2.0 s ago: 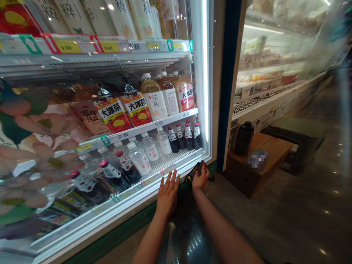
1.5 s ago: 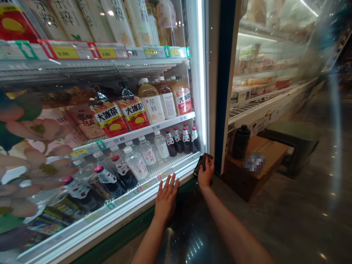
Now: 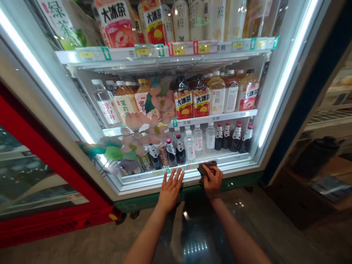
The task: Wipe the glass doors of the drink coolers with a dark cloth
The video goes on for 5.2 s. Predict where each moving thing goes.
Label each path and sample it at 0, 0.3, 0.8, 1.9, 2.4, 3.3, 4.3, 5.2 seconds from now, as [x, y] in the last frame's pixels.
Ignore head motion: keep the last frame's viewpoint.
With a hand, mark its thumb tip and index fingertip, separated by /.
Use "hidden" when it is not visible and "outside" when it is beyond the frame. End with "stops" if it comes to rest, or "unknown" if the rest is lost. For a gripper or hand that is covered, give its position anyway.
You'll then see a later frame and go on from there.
dark gray cloth: [206, 169] [185, 166] [167, 175] [135, 186] [114, 183] [95, 192] [21, 128] outside
left hand: [175, 187]/[184, 173] [162, 192]/[169, 175] [143, 199]/[149, 180] [114, 215]/[113, 193] [96, 228]/[91, 205] [87, 227]/[78, 207] [72, 167]/[51, 150] [29, 105]/outside
right hand: [207, 174]/[203, 164] [188, 174]/[182, 165] [173, 182]/[162, 174] [139, 188]/[126, 187] [116, 193]/[103, 192] [97, 203]/[91, 203] [28, 138]/[10, 138] outside

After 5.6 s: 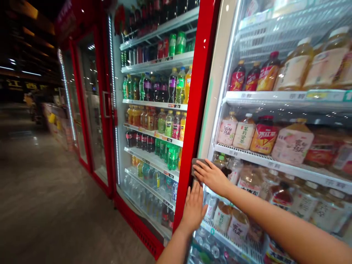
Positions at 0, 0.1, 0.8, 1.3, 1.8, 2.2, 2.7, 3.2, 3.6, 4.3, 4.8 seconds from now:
dark gray cloth: [199, 167] [201, 146] [202, 114] [206, 77] [210, 33] outside outside outside outside [213, 44] [209, 96]
left hand: [206, 203]/[203, 186] [204, 194]/[202, 177] [201, 149]/[203, 129] [207, 123]/[211, 102] [206, 95]/[209, 72] [203, 80]/[209, 58] [205, 58]/[209, 31] [204, 58]/[207, 31] [206, 57]/[207, 32] [195, 90]/[194, 62] [192, 106]/[194, 80]
right hand: [199, 176]/[194, 171] [201, 160]/[195, 154] [203, 121]/[196, 118] [208, 85]/[198, 81] [213, 43]/[203, 39] outside outside outside outside [216, 62]/[205, 48] [209, 114]/[200, 94]

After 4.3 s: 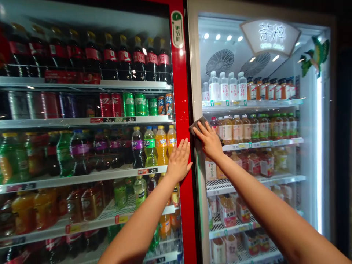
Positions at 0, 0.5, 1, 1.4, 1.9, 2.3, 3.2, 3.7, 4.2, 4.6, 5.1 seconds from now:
dark gray cloth: [199, 127] [204, 164] [204, 190] [197, 127] [197, 118] [196, 111] [198, 154] [184, 141] [167, 108] [161, 89] [162, 62]
left hand: [192, 162]/[190, 142] [192, 177]/[192, 156] [193, 180]/[192, 160] [195, 167]/[194, 148] [196, 154]/[195, 137] [192, 157]/[190, 140] [182, 164]/[180, 145] [149, 175]/[144, 155] [146, 165]/[142, 147] [152, 138]/[148, 120] [143, 127]/[138, 109]
right hand: [205, 140]/[193, 129] [209, 179]/[197, 164] [211, 201]/[198, 190] [204, 140]/[191, 127] [203, 125]/[192, 117] [200, 122]/[190, 111] [204, 162]/[193, 155] [187, 153]/[181, 138] [171, 116]/[164, 105] [162, 101]/[156, 88] [160, 75]/[157, 63]

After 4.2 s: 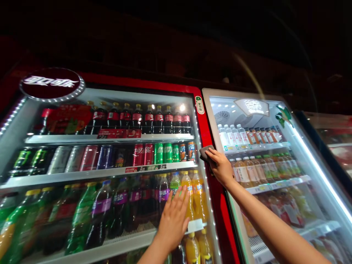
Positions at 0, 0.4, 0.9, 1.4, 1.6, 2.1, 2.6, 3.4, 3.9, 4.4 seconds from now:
dark gray cloth: [207, 153] [198, 139] [197, 122] [185, 130] [192, 133] [185, 131] [182, 133] [152, 140] [147, 139] [138, 140]
left hand: [193, 215]/[191, 192] [194, 182]/[194, 165] [185, 171]/[186, 155] [179, 166]/[179, 151] [175, 166]/[175, 152] [163, 169]/[164, 154] [151, 169]/[152, 155] [130, 172]/[133, 158] [117, 178]/[120, 163] [117, 179]/[120, 164]
right hand: [211, 160]/[204, 152] [199, 147]/[194, 138] [195, 129]/[193, 122] [189, 138]/[184, 131] [192, 139]/[187, 132] [184, 138]/[180, 130] [180, 139]/[177, 130] [155, 148]/[149, 140] [147, 148]/[143, 138] [139, 149]/[135, 141]

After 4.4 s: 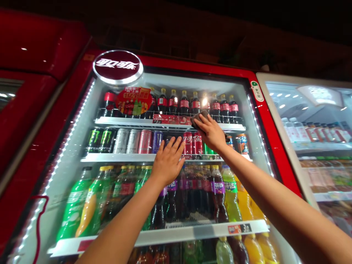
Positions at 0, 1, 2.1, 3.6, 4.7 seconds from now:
dark gray cloth: [200, 120] [190, 118] [165, 120] [142, 122] [129, 124]
left hand: [183, 159]/[186, 143] [161, 167]/[165, 148] [117, 167]/[119, 148] [119, 171]/[121, 151] [71, 179]/[76, 157]
right hand: [201, 130]/[195, 121] [189, 127]/[183, 118] [162, 131]/[159, 120] [139, 130]/[136, 123] [124, 134]/[121, 125]

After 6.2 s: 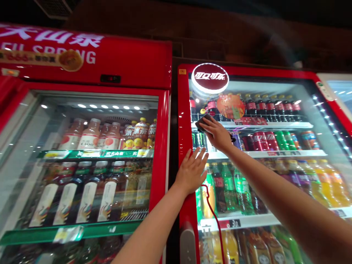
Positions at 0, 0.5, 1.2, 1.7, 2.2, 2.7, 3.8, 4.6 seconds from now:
dark gray cloth: [204, 122] [186, 122] [184, 130] [185, 139] [195, 128] [204, 135] [228, 130] [241, 130]
left hand: [207, 170]/[209, 154] [207, 170]/[208, 154] [199, 199]/[195, 174] [202, 212]/[197, 186] [208, 195]/[206, 172] [206, 186]/[202, 167] [221, 178]/[221, 158] [249, 163]/[246, 143]
right hand: [204, 129]/[197, 123] [189, 129]/[180, 123] [188, 139]/[179, 135] [191, 149]/[179, 148] [200, 139]/[189, 131] [206, 144]/[197, 136] [229, 140]/[221, 128] [242, 139]/[235, 128]

